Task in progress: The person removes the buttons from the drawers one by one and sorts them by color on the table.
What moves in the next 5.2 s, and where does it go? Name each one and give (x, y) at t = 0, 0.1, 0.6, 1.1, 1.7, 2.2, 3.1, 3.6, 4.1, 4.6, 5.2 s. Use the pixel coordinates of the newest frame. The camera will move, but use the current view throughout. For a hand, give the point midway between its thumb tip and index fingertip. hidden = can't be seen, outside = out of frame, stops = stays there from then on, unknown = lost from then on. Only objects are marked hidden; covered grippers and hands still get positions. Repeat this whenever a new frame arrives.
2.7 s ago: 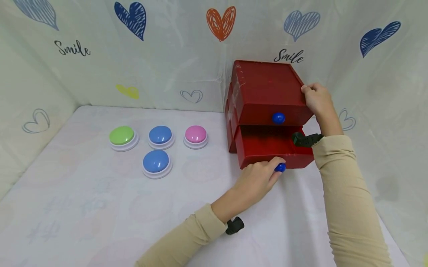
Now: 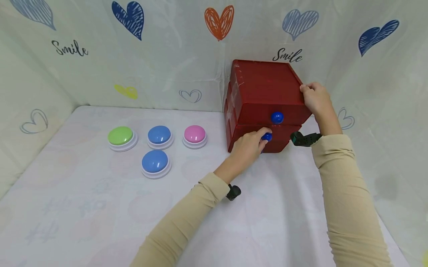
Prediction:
red drawer with blue knob: (263, 148) (263, 148) (263, 148) (263, 148) (263, 148) (261, 147) (260, 149) (261, 152) (262, 155) (263, 159) (264, 164)
left hand: (269, 138) (269, 137) (268, 137) (268, 138) (263, 153) (260, 151) (261, 154) (262, 163) (264, 170) (265, 178) (267, 191)

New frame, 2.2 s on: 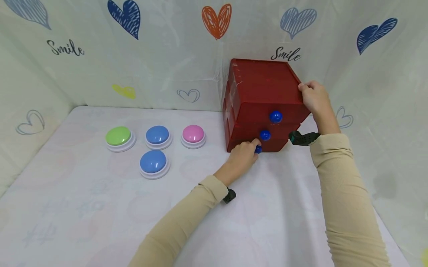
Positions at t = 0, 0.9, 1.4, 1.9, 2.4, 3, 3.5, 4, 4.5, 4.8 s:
red drawer with blue knob: (259, 147) (259, 149) (260, 152) (261, 155) (262, 158) (263, 164) (265, 168) stops
left hand: (258, 150) (259, 153) (261, 162) (263, 170) (264, 177) (266, 190) (269, 201) (269, 206) stops

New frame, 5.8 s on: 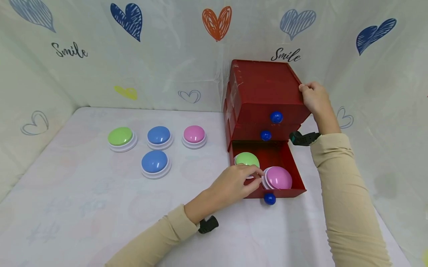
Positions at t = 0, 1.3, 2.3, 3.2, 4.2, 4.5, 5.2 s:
green button with white base: (247, 163) (248, 165) (248, 166) (253, 165) (211, 157) (184, 155) (138, 155)
left hand: (262, 181) (254, 171) (254, 170) (257, 171) (213, 159) (185, 158) (137, 155)

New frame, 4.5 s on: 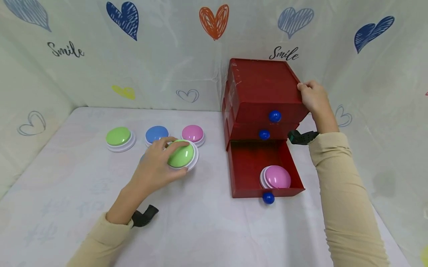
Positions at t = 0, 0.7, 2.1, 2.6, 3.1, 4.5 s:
green button with white base: (182, 155) (135, 155) (116, 163) stops
left hand: (183, 157) (135, 156) (115, 161) (115, 162) (114, 162) (219, 158)

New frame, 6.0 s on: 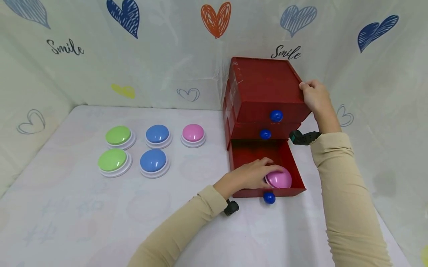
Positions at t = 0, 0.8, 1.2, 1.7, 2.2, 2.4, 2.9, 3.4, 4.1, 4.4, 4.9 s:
pink button with white base: (278, 178) (278, 178) (278, 178) (278, 179) (275, 176) (271, 170) (256, 158) (238, 150) (214, 152) (203, 154) (194, 160)
left hand: (277, 182) (279, 184) (279, 185) (279, 184) (276, 181) (272, 174) (256, 161) (237, 154) (213, 156) (202, 158) (193, 162)

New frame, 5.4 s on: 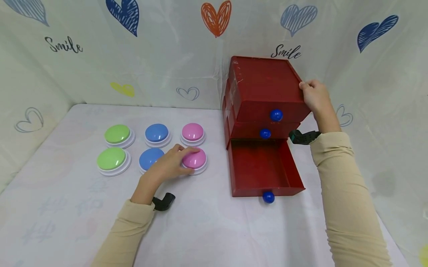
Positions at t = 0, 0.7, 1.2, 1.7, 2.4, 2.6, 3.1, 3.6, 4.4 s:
red drawer with blue knob: (265, 168) (265, 168) (265, 168) (265, 168) (266, 168) (266, 168) (265, 167) (263, 161) (260, 151)
left hand: (194, 162) (212, 168) (253, 200) (263, 206) (269, 203) (269, 201) (269, 199) (267, 188) (262, 163)

